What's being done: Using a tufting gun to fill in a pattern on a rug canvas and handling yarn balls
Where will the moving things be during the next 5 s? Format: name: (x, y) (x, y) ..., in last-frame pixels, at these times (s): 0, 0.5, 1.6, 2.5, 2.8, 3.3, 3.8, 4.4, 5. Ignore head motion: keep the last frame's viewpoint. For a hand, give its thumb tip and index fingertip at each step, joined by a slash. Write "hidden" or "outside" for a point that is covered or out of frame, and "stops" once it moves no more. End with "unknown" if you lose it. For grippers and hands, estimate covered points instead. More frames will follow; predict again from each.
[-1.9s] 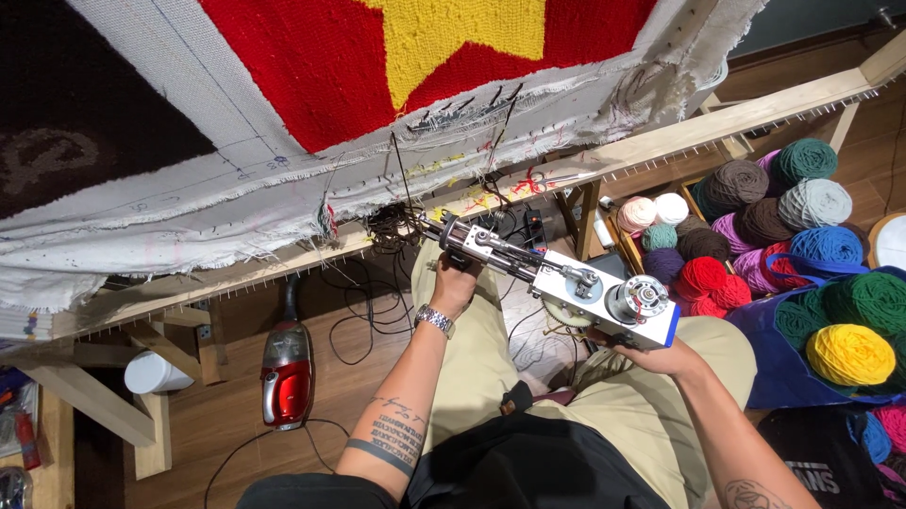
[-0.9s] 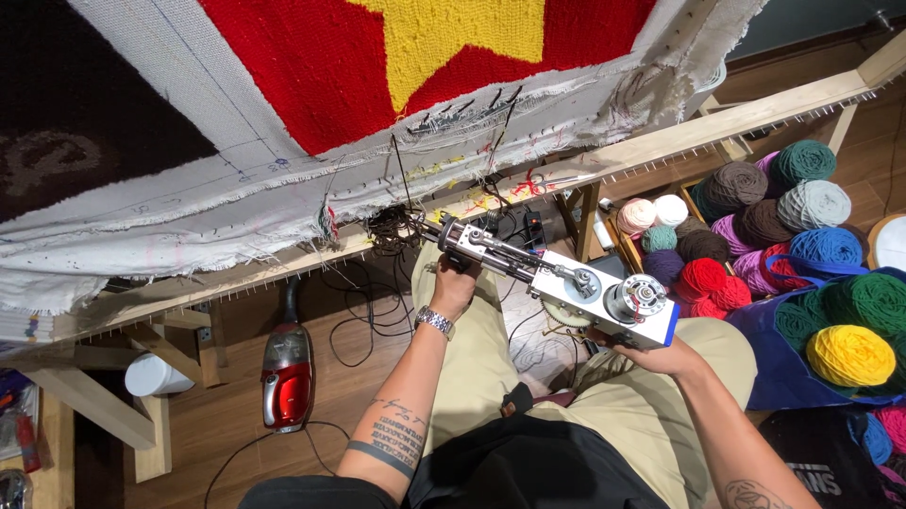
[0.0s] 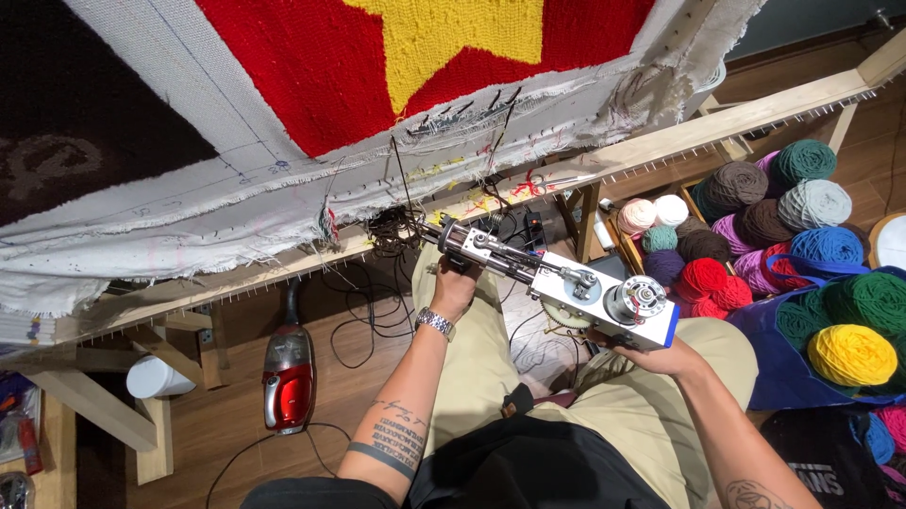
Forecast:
tufting gun: (569, 283) (568, 282) (568, 282) (568, 282) (569, 282) (567, 282) (561, 283) (553, 268) (547, 267)
right hand: (605, 353)/(601, 338) (606, 352)/(605, 335) (603, 351)/(600, 332) (605, 351)/(600, 331) (604, 351)/(600, 330) (602, 353)/(599, 333) (600, 356)/(598, 329) (590, 351)/(595, 293) (586, 335)/(598, 290)

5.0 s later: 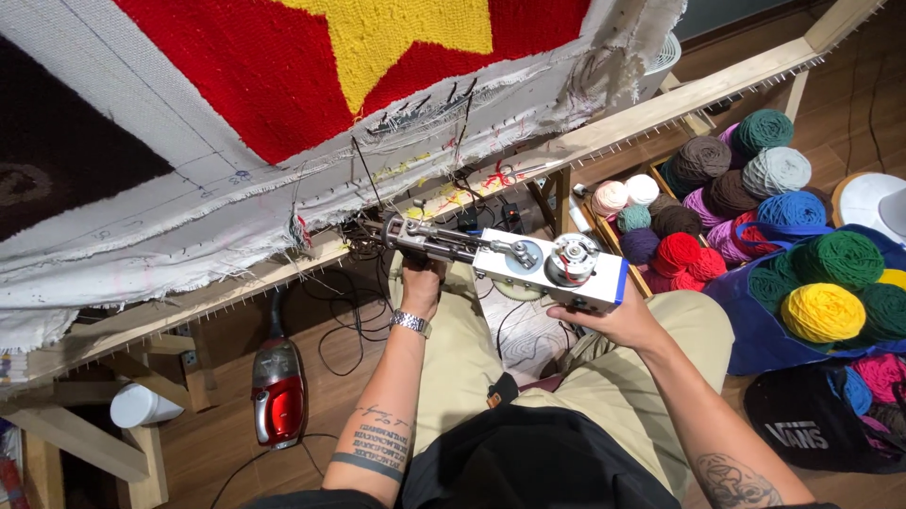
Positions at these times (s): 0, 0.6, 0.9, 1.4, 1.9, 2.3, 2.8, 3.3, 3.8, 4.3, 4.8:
tufting gun: (511, 257) (513, 282) (523, 274) (519, 268) (576, 255) (596, 245) (603, 224) (599, 219) (608, 220) (603, 219) (599, 223)
left hand: (451, 267)/(443, 255) (513, 332)/(516, 292) (529, 329)/(530, 276) (547, 320)/(540, 256) (608, 322)/(583, 251) (627, 308)/(605, 241) (636, 280)/(619, 235) (621, 265)/(614, 245) (611, 269)/(616, 251) (635, 273)/(622, 228) (611, 272)/(616, 246)
right hand: (551, 321)/(559, 275) (566, 330)/(563, 292) (575, 328)/(573, 295) (565, 330)/(563, 298) (607, 317)/(619, 274) (626, 316)/(642, 282) (628, 301)/(636, 282) (625, 297)/(633, 277) (635, 298)/(643, 279) stops

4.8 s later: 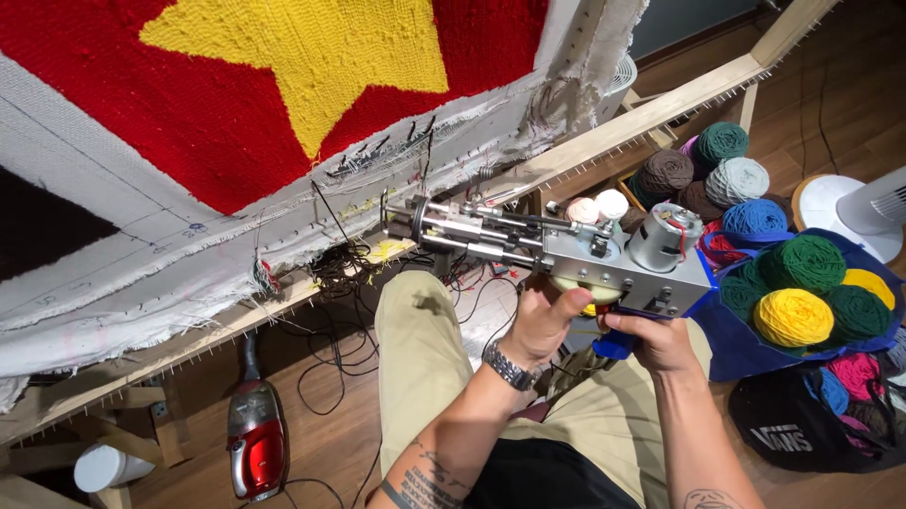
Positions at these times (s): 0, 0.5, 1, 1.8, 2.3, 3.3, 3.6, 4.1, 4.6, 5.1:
tufting gun: (569, 252) (567, 243) (585, 273) (584, 297) (593, 271) (465, 224) (501, 233) (500, 259) (492, 262) (486, 274)
left hand: (583, 305)/(587, 276) (548, 278)/(581, 259) (592, 335)/(594, 288) (593, 356)/(600, 259) (479, 279)/(454, 270) (404, 256)/(405, 261) (445, 251)/(437, 262) (488, 262)/(480, 266) (485, 260)/(477, 267) (479, 269)/(472, 274)
right hand: (614, 328)/(618, 302) (606, 328)/(618, 301) (621, 336)/(632, 307) (616, 316)/(628, 274) (646, 331)/(657, 286) (818, 283)/(813, 274) (747, 270)/(745, 260) (626, 246)/(623, 241) (615, 277)/(616, 280) (594, 273)/(630, 265)

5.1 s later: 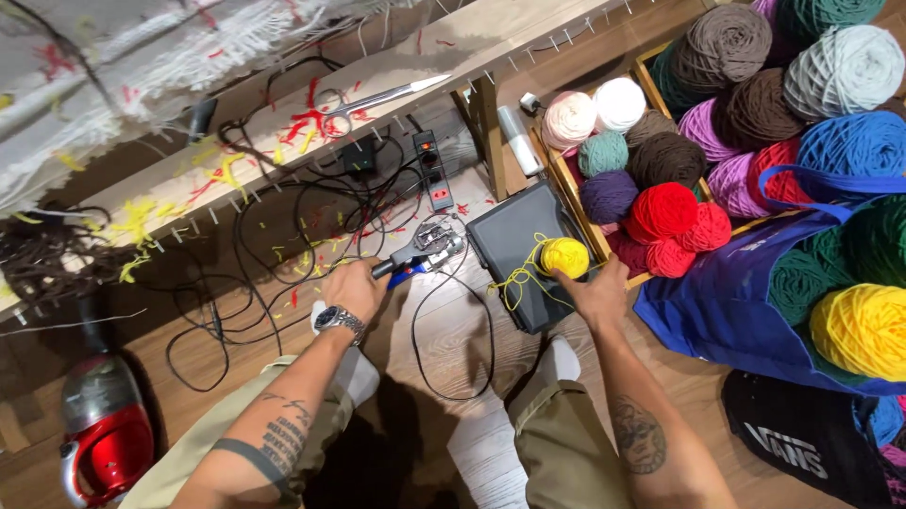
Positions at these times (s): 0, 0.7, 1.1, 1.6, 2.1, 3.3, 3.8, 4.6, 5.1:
tufting gun: (428, 250) outside stops
small yellow yarn ball: (565, 259) (543, 270) (459, 365) outside outside outside outside outside outside
left hand: (385, 275)/(377, 282) (397, 300)/(378, 272) (444, 410)/(419, 323) (343, 501)/(357, 471) outside outside outside outside outside
right hand: (555, 273)/(609, 257) (540, 290)/(550, 268) (470, 402)/(472, 365) outside/(478, 491) outside outside outside outside outside

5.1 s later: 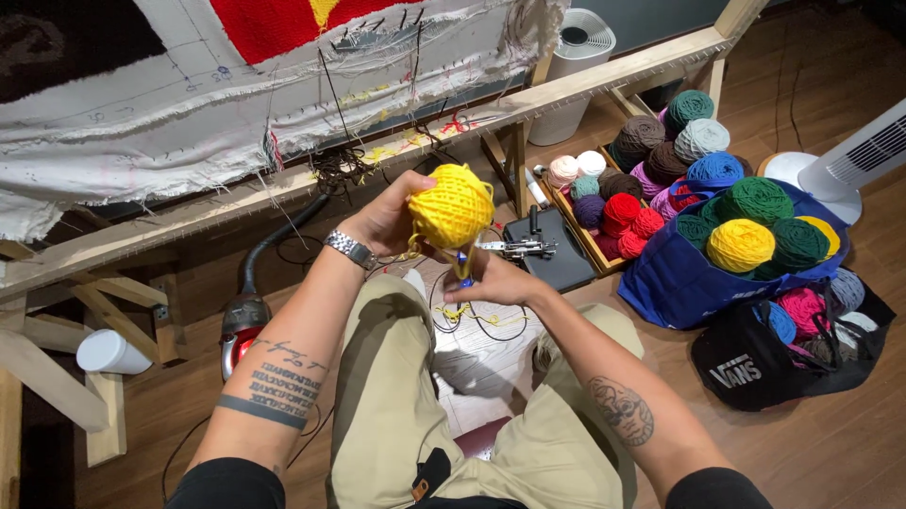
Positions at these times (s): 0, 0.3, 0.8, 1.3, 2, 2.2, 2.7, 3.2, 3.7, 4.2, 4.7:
small yellow yarn ball: (452, 206) (404, 222) (418, 194) (461, 230) (397, 180) (394, 176) (426, 164) (398, 176) (423, 164) (465, 236) (458, 210)
left hand: (431, 177)/(457, 196) (391, 204)/(412, 217) (417, 224)/(425, 165) (442, 225)/(462, 214) (400, 161)/(399, 169) (401, 166)/(398, 162) (423, 144)/(428, 150) (405, 166)/(403, 158) (411, 140)/(420, 146) (458, 212)/(471, 222) (440, 170)/(467, 201)
right hand: (454, 304)/(441, 258) (511, 274)/(504, 250) (594, 231)/(587, 230) (661, 186)/(650, 191) (553, 270)/(570, 299) (565, 278)/(588, 296) (519, 278)/(535, 250) (551, 240)/(551, 246) (594, 296)/(598, 297) (478, 253)/(472, 235) (554, 253)/(547, 248)

